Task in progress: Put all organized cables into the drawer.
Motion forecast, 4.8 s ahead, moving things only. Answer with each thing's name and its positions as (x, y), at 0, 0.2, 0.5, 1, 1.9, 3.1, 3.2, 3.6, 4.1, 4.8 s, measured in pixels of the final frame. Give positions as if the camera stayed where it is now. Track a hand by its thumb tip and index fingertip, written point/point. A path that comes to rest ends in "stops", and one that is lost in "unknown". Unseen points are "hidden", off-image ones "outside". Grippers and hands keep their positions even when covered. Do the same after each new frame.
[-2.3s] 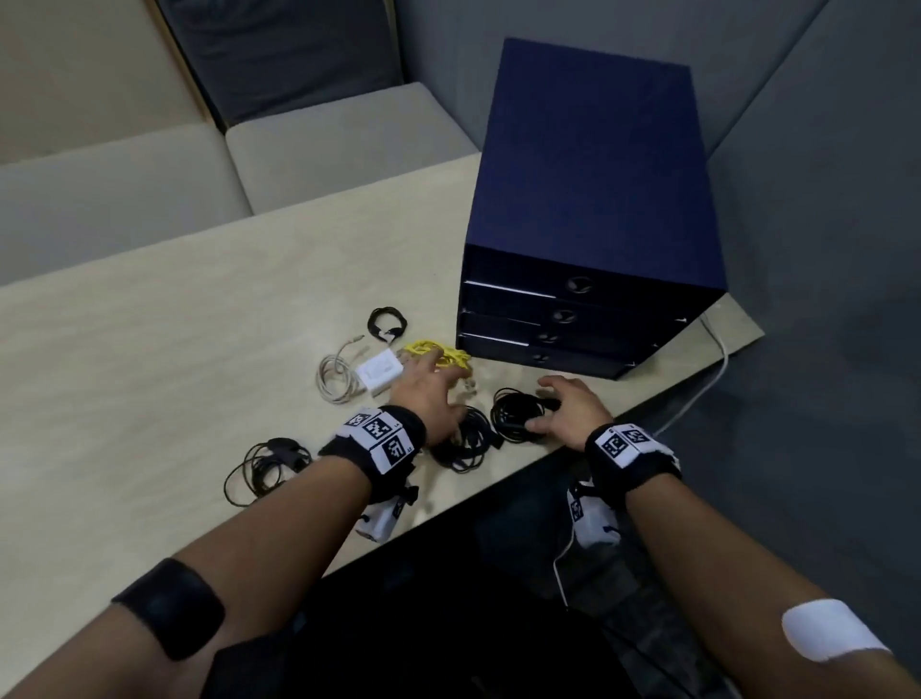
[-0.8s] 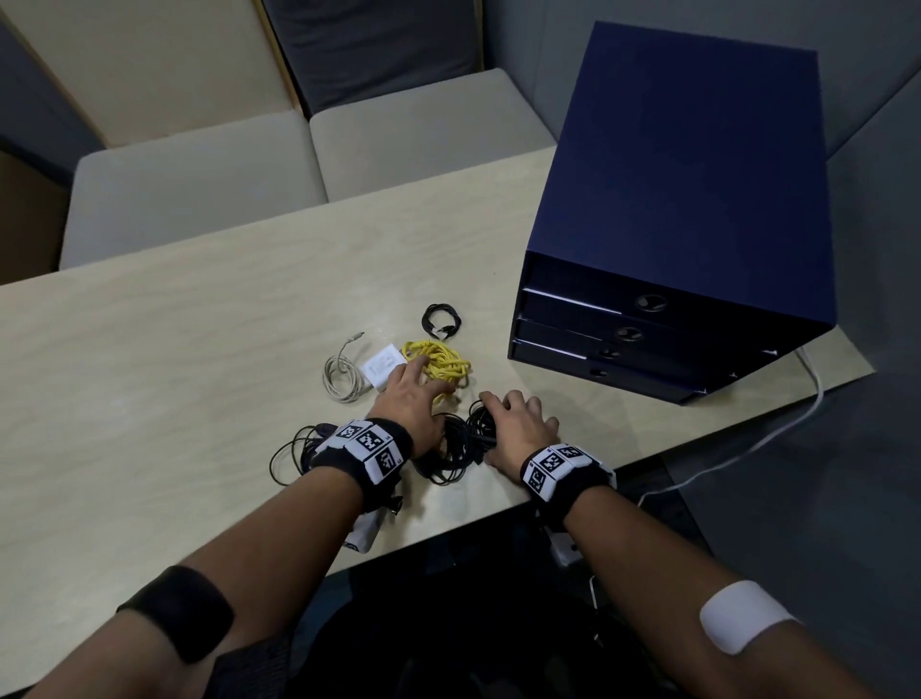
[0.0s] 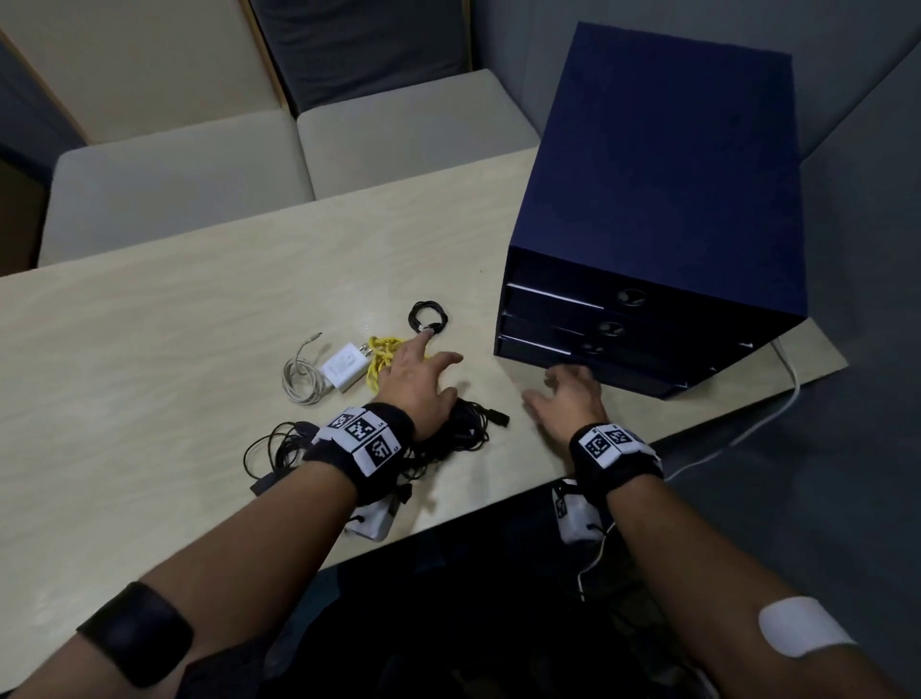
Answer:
black coiled cable: (468, 425) (468, 425) (468, 425) (462, 428) (435, 439) (450, 407) (458, 405) (530, 386) (527, 370) (532, 363)
black coiled cable: (423, 455) (423, 455) (423, 455) (415, 456) (400, 457) (395, 473) (395, 473) hidden hidden hidden
navy drawer with white interior: (584, 369) (584, 369) (583, 375) (579, 409) stops
left hand: (452, 388)/(458, 353) (459, 390)/(465, 358) (459, 403)/(464, 376) (438, 447)/(446, 421) (382, 443)/(387, 419) (442, 422)/(445, 399) (450, 417)/(454, 395) (507, 378)/(499, 362) (501, 364)/(504, 359) (489, 364)/(488, 358)
right hand: (526, 392)/(547, 379) (537, 405)/(553, 381) (543, 416)/(559, 385) (526, 480)/(548, 448) (450, 419)/(434, 403) (467, 398)/(470, 379) (465, 412)/(475, 392) (546, 395)/(546, 399) (549, 370)/(547, 374) (548, 371)/(551, 367)

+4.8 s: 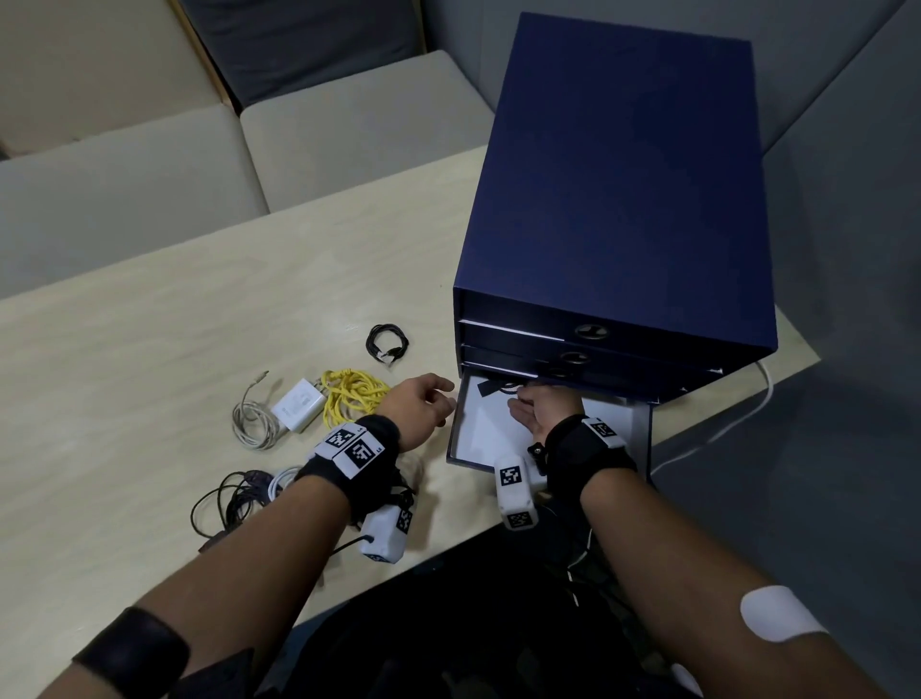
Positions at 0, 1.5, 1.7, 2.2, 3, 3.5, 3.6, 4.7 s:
black coiled cable: hidden (338, 514) (350, 508) (394, 479) (553, 421) (563, 393) (558, 391) hidden
left hand: (451, 397)/(451, 388) (329, 489)/(336, 465) (329, 489)/(330, 457) (397, 449)/(404, 428) (530, 409)/(533, 394) (549, 420)/(535, 388) (544, 417)/(533, 389) (331, 367)/(327, 361)
right hand: (517, 394)/(518, 391) (378, 485)/(394, 474) (393, 484)/(401, 486) (441, 454)/(449, 447) (570, 424)/(569, 426) (573, 396)/(570, 394) (572, 399)/(565, 397) (415, 388)/(423, 402)

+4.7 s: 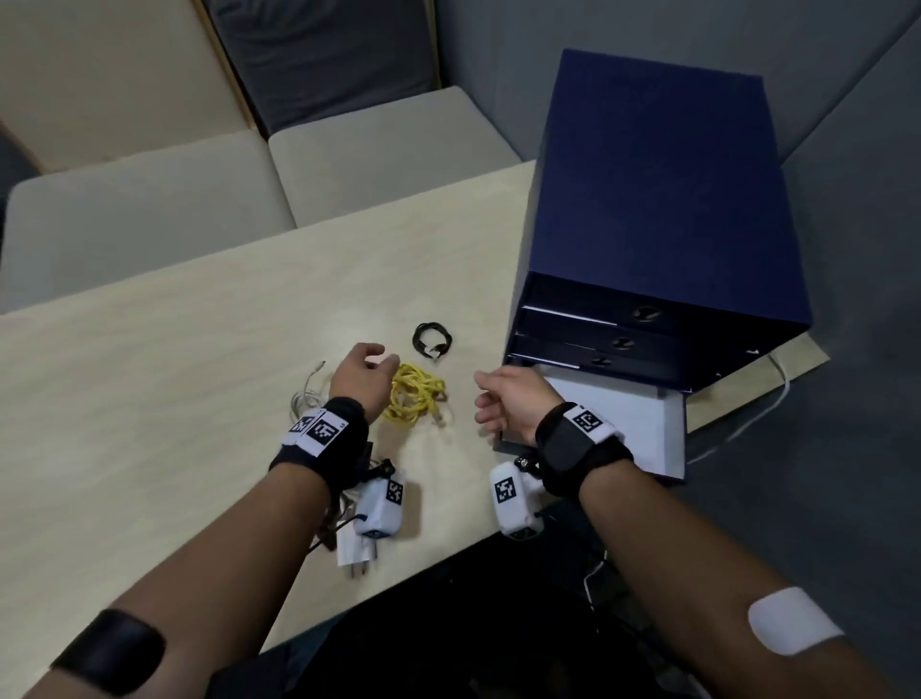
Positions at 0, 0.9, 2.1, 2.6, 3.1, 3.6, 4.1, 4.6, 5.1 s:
yellow coiled cable: (414, 393) (429, 377) (625, 399) (644, 394) hidden hidden hidden hidden hidden
white charger with white cable: (354, 545) (354, 545) (354, 545) (354, 545) (354, 545) (354, 545) (354, 545) (348, 514) (387, 486)
black cable with inline adapter: (292, 482) (292, 482) (292, 482) (292, 482) (292, 482) (292, 482) (292, 482) (311, 494) (298, 487)
left hand: (395, 354)/(387, 350) (416, 363)/(394, 355) (622, 409)/(610, 395) (621, 420)/(624, 398) (590, 412)/(593, 385) (445, 384)/(460, 362) (255, 468)/(257, 445) (293, 489)/(282, 456) (385, 455)/(379, 451)
right hand: (471, 374)/(479, 387) (432, 363)/(450, 365) (637, 404)/(630, 405) (643, 410)/(644, 407) (635, 396)/(633, 387) (520, 379)/(522, 381) (357, 461)/(374, 468) (373, 486)/(383, 496) (418, 468)/(417, 466)

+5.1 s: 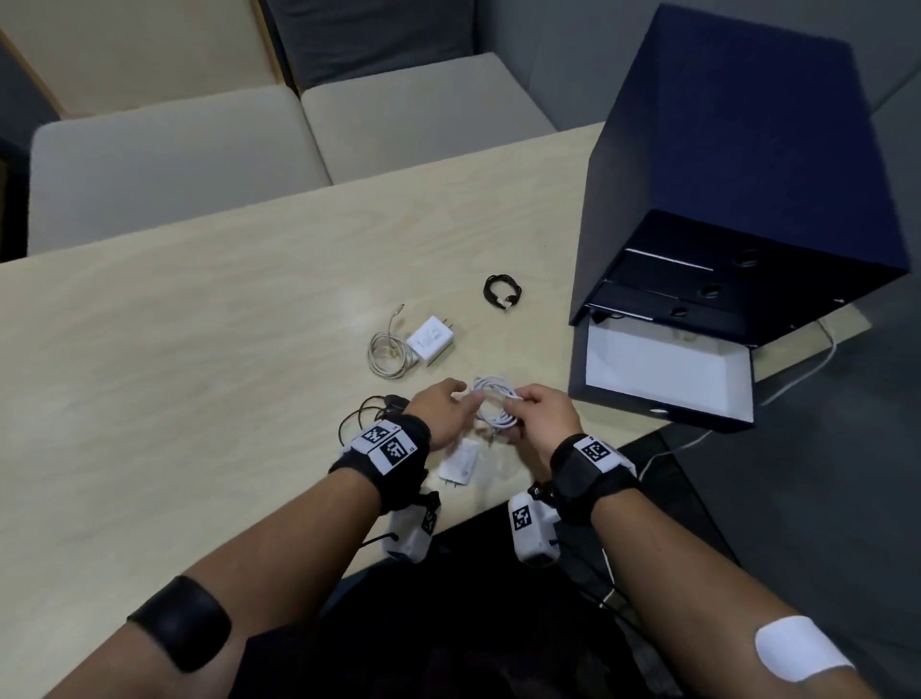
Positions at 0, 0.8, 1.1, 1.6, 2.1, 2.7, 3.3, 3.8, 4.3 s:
white charger with white cable: (485, 418) (612, 343) (636, 348) (624, 343) (631, 339) (627, 334) stops
left hand: (484, 389)/(468, 389) (591, 318)/(601, 321) (621, 331)/(606, 321) (630, 337)/(619, 345) (625, 333)/(617, 333) (557, 328)/(561, 325) (367, 356)/(356, 341) (393, 324)/(369, 328) (400, 326)/(400, 343)
right hand: (507, 406)/(505, 404) (619, 337)/(619, 328) (639, 343)/(642, 334) (618, 340)/(619, 341) (640, 359)/(646, 363) (637, 343)/(650, 355) (462, 354)/(465, 345) (433, 338)/(454, 333) (411, 340)/(437, 314)

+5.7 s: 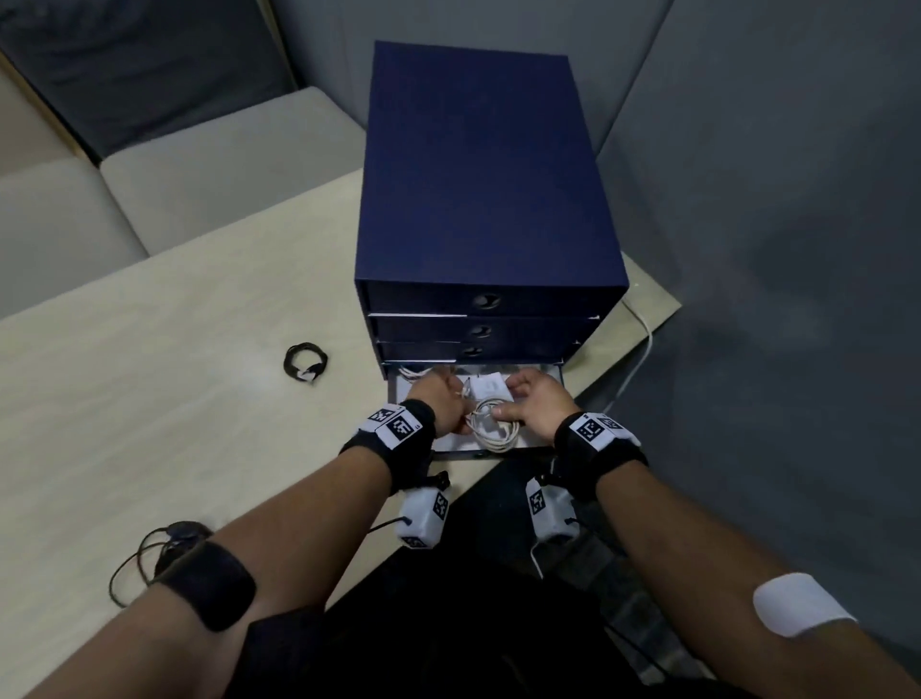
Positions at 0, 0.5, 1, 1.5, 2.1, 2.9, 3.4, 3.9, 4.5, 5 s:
white charger with beige cable: (491, 411) (501, 401) (497, 389) (504, 382) (501, 383) (516, 382) stops
small black cable loop: (305, 362) (305, 362) (305, 362) (305, 362) (305, 362) (305, 362) (301, 357) (283, 440) (372, 408) (484, 407)
black cable with inline adapter: (163, 555) (163, 555) (163, 555) (163, 555) (163, 555) (163, 555) (191, 571) (172, 560) (294, 446) (423, 409)
left hand: (471, 405)/(465, 393) (487, 402)/(490, 403) (479, 390)/(477, 397) (469, 391)/(480, 398) (429, 387)/(435, 383) (124, 529)/(128, 506) (173, 541)/(175, 513) (155, 563)/(139, 551) (283, 444)/(265, 435) (405, 406)/(397, 397)
right hand: (489, 415)/(504, 388) (517, 394)/(512, 381) (486, 420)/(502, 421) (509, 395)/(514, 398) (505, 393)/(513, 394) (273, 439)/(273, 438) (300, 394)/(297, 373) (298, 446)/(288, 446) (378, 421)/(373, 417) (494, 412)/(484, 412)

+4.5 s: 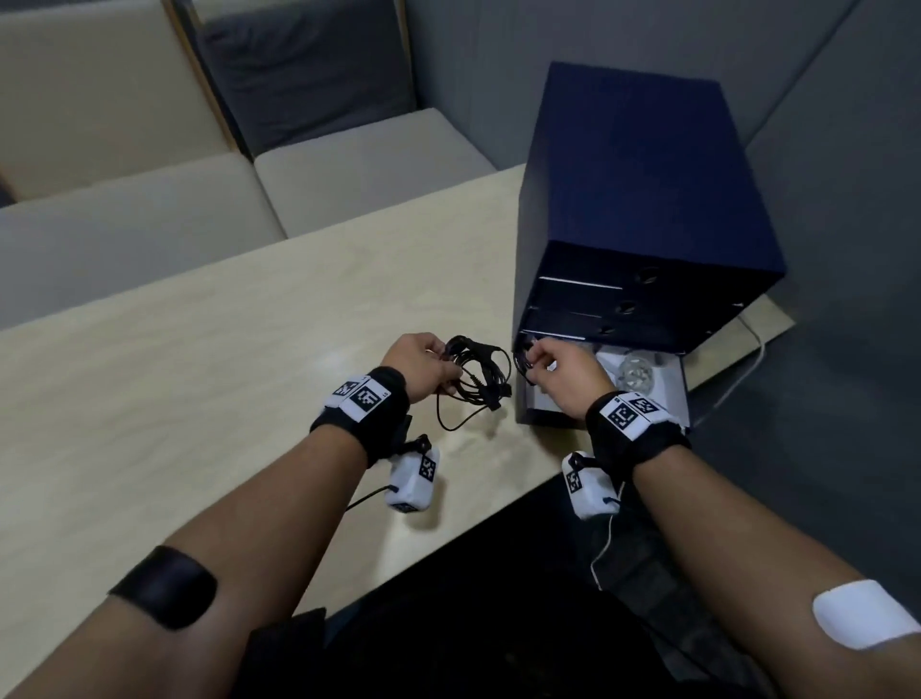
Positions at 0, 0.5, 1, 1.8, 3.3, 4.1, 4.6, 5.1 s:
small black cable loop: (527, 360) (614, 380) (609, 399) hidden (618, 397) (634, 391) hidden hidden
black cable with inline adapter: (473, 375) (574, 366) (562, 362) (586, 372) (574, 389) (566, 386) hidden hidden
navy drawer with white interior: (604, 389) (604, 389) (604, 389) (604, 389) (604, 389) (606, 388) (598, 357) (595, 352)
left hand: (455, 376)/(448, 363) (551, 365)/(548, 354) (533, 363)/(536, 353) (561, 367)/(558, 345) (553, 377)/(558, 369) (588, 251)/(582, 222) (572, 247)/(580, 226) (571, 259)/(578, 230)
right hand: (533, 371)/(530, 365) (624, 386)/(615, 384) (617, 398)/(613, 405) (596, 364)/(591, 363) (637, 389)/(618, 375) (607, 420)/(594, 428) (599, 380)/(591, 364) (584, 380)/(588, 349)

